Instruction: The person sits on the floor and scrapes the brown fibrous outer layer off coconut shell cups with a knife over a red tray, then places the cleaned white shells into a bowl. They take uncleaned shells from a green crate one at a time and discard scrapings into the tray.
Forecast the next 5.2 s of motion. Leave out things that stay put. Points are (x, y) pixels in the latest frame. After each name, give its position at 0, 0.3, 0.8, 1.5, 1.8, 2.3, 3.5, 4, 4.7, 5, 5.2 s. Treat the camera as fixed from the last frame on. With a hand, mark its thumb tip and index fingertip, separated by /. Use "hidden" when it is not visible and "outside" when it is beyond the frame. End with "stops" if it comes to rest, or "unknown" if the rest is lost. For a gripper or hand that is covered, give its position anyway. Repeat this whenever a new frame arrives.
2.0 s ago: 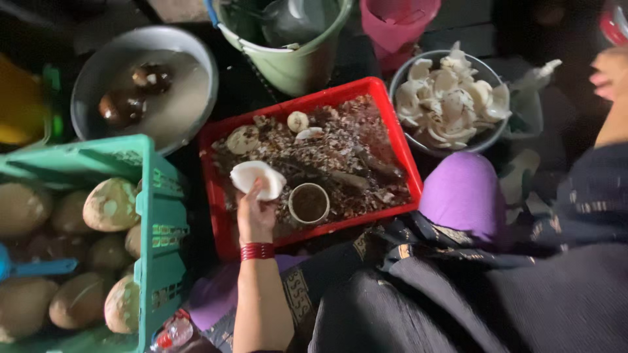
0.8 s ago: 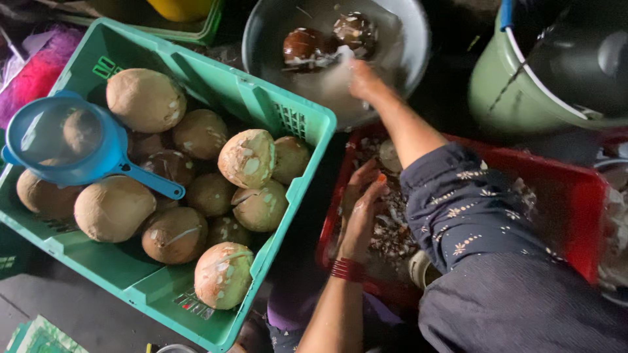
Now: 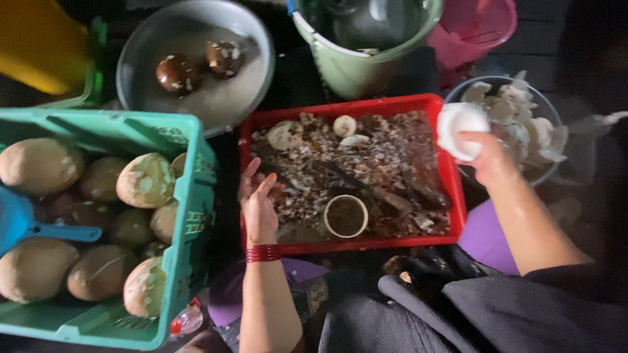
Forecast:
white coconut flesh pieces: (461, 130) (497, 123) (413, 142) (406, 122) (410, 125) (410, 125) (433, 108) hidden hidden hidden hidden
wooden-handled knife: (368, 190) (368, 190) (368, 190) (368, 190) (368, 190) (368, 190) (368, 190) (368, 190) (368, 190) (370, 187) (355, 167)
left hand: (269, 177)/(258, 161) (277, 170)/(254, 158) (286, 176)/(258, 153) (284, 173)/(269, 158) (272, 178)/(258, 164) (271, 181)/(257, 169) (266, 184)/(252, 172) (268, 183)/(254, 172) (264, 179)/(249, 167) (271, 183)/(257, 170) (285, 181)/(271, 169)
right hand: (459, 135)/(455, 125) (493, 125)/(483, 122) (420, 146)/(422, 132) (415, 121)/(422, 105) (481, 123)/(483, 111) (504, 300)/(506, 301) (440, 111)/(437, 104) (520, 243)/(521, 246) (520, 131)/(516, 121) (390, 199)/(369, 181) (394, 179)/(377, 163)

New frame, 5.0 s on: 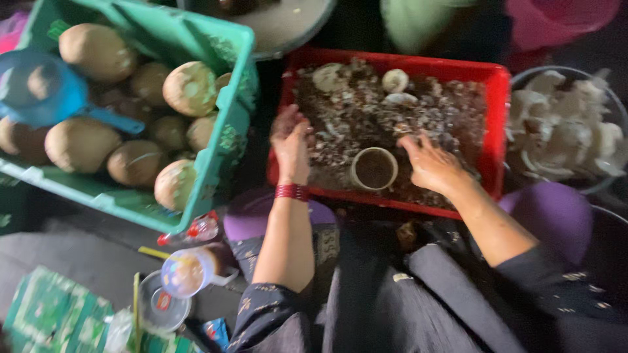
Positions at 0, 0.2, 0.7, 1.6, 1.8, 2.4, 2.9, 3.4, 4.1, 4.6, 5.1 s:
large tan coconut: (82, 145) (82, 145) (82, 145) (137, 102) (275, 71) outside stops
large oval tan coconut: (96, 53) (96, 53) (96, 53) (96, 53) (96, 53) (96, 53) (103, 53) outside (289, 3) (291, 10) (291, 10)
brown coconut: (24, 140) (24, 140) (24, 140) (24, 140) (24, 140) (24, 140) (24, 140) (24, 140) (24, 140) (37, 135) (37, 45)
wooden-handled knife: (404, 149) (394, 125) (413, 102) stops
left hand: (306, 123)/(296, 107) (320, 124)/(309, 109) (197, 57)/(169, 37) (146, 115)/(97, 98) (263, 76)/(241, 57) outside (127, 63)/(85, 23) outside outside (64, 118)/outside (75, 65)/(13, 40)
right hand: (422, 166)/(404, 143) (431, 146)/(419, 125) (424, 149)/(422, 131) (451, 128)/(445, 119) (433, 136)/(427, 127) (437, 145)/(430, 135) (417, 138)/(413, 128) (411, 141)/(405, 133) (433, 136)/(428, 129) (447, 128)/(445, 124) (429, 134)/(427, 127)

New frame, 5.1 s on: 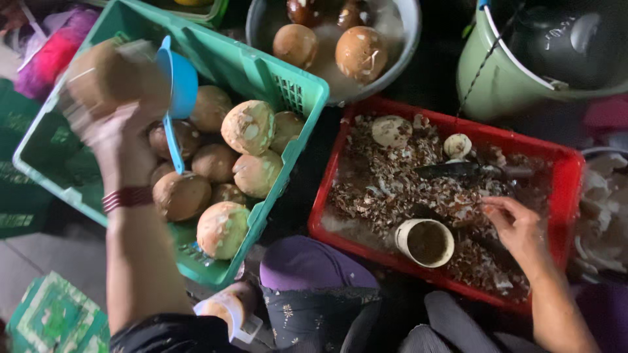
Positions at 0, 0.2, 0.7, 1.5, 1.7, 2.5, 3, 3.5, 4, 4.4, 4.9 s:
brown coconut: (116, 83) (298, 32) hidden hidden hidden hidden (331, 73) stops
brown coconut with a white streak: (182, 195) (182, 195) (182, 195) (179, 179) (314, 209) (434, 240) (438, 244) (438, 235) (429, 230) (436, 231) (431, 229)
small dark-handled peeler: hidden hidden hidden hidden (456, 230) (470, 216) (445, 207) (446, 209) (418, 223) (431, 221) (446, 219)
left hand: (146, 100)/(86, 65) (310, 65)/(270, 8) (330, 70)/(326, 57) (202, 189)/(168, 157) (319, 226)/(296, 163) (446, 274)/(418, 209) (456, 272)/(419, 212) (446, 251)/(427, 206) (448, 246)/(442, 207) (442, 249)/(444, 218) (444, 250)/(440, 208)
right hand: (486, 207)/(485, 198) (478, 207)/(475, 196) (495, 208)/(491, 200) (551, 200)/(546, 190) (538, 207)/(532, 196) (468, 226)/(463, 208) (456, 225)/(456, 213) (452, 231)/(449, 233) (451, 229)/(449, 217) (443, 218)/(436, 209) (452, 229)/(449, 212)

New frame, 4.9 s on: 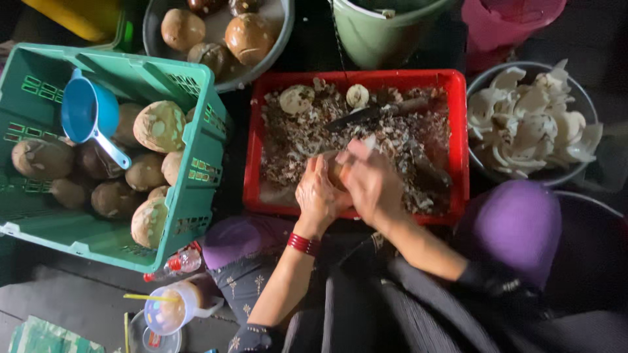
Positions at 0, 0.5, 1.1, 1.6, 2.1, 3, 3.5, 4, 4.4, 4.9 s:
brown coconut with a white streak: (337, 171) (351, 175) (336, 173) (348, 173) (354, 176) (359, 179) (351, 173) (343, 174) (357, 171) (344, 172)
small dark-handled peeler: (341, 157) (346, 139) (321, 179) (347, 146) (349, 143) (361, 150) (357, 139) (326, 167) (363, 128) (323, 167)
left hand: (357, 187)/(338, 151) (360, 194)/(342, 156) (363, 185)/(340, 148) (364, 199)/(342, 154) (365, 196)/(344, 156) (365, 197)/(350, 155) (363, 193)/(343, 152) (369, 189)/(352, 148) (372, 202)/(346, 147) (365, 188)/(348, 149)
right hand: (349, 164)/(347, 151) (349, 156)/(344, 153) (353, 175)/(350, 173) (356, 162)/(353, 153) (355, 150)/(346, 150) (361, 144)/(355, 147) (353, 156)/(347, 153) (351, 168)/(352, 167) (370, 143)/(360, 148) (351, 171)/(351, 159)

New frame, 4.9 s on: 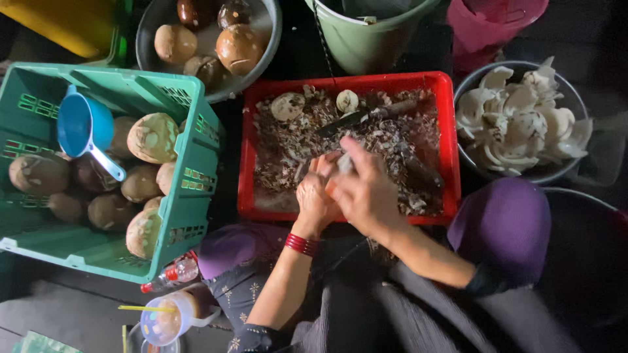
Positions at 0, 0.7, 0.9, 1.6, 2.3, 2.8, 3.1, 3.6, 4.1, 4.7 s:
brown coconut with a white streak: (336, 175) (344, 173) (335, 171) (345, 173) (339, 173) (341, 170) (345, 175) (346, 168) (341, 169) (352, 177)
small dark-handled peeler: (314, 171) (343, 144) (317, 167) (341, 136) (324, 167) (323, 176) (348, 142) (351, 135) (322, 174) (343, 136)
left hand: (357, 190)/(338, 152) (362, 200)/(339, 154) (362, 195)/(342, 151) (365, 193)/(334, 151) (364, 185)/(346, 148) (354, 169)/(335, 141) (360, 192)/(343, 156) (359, 184)/(336, 147) (357, 178)/(342, 148) (360, 195)/(349, 149)
right hand: (342, 174)/(341, 162) (346, 151)/(342, 152) (347, 169)/(350, 162) (348, 149)/(342, 149) (349, 176)/(350, 164) (349, 178)/(347, 168) (342, 153)/(339, 147) (355, 160)/(351, 155) (345, 165)/(345, 153) (355, 145)/(350, 150)

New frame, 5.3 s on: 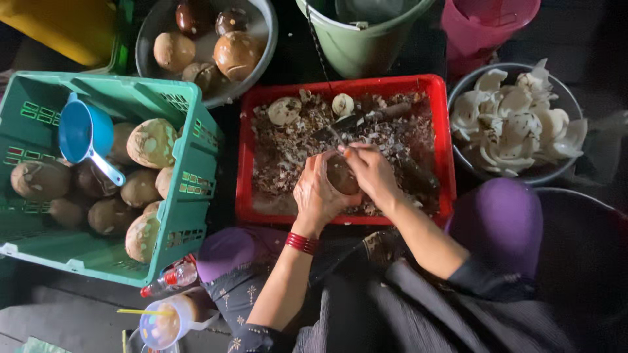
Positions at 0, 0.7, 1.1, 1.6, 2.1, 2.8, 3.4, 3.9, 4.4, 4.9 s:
small dark-handled peeler: (338, 138) (350, 153) (322, 176) (336, 139) (333, 163) (315, 165) (321, 175) (342, 135) (344, 136) (325, 159)
left hand: (357, 194)/(335, 153) (358, 200)/(340, 156) (352, 179)/(334, 149) (360, 196)/(336, 153) (353, 184)/(332, 148) (363, 195)/(332, 150) (356, 187)/(337, 153) (355, 195)/(336, 152) (352, 189)/(331, 152) (352, 190)/(334, 152)
right hand: (345, 152)/(341, 152) (349, 153)/(346, 154) (343, 177)/(341, 168) (347, 159)/(347, 158) (341, 168)/(340, 157) (337, 158)/(341, 147) (342, 173)/(344, 165) (354, 156)/(349, 152) (348, 158)/(343, 159) (346, 164)/(344, 158)

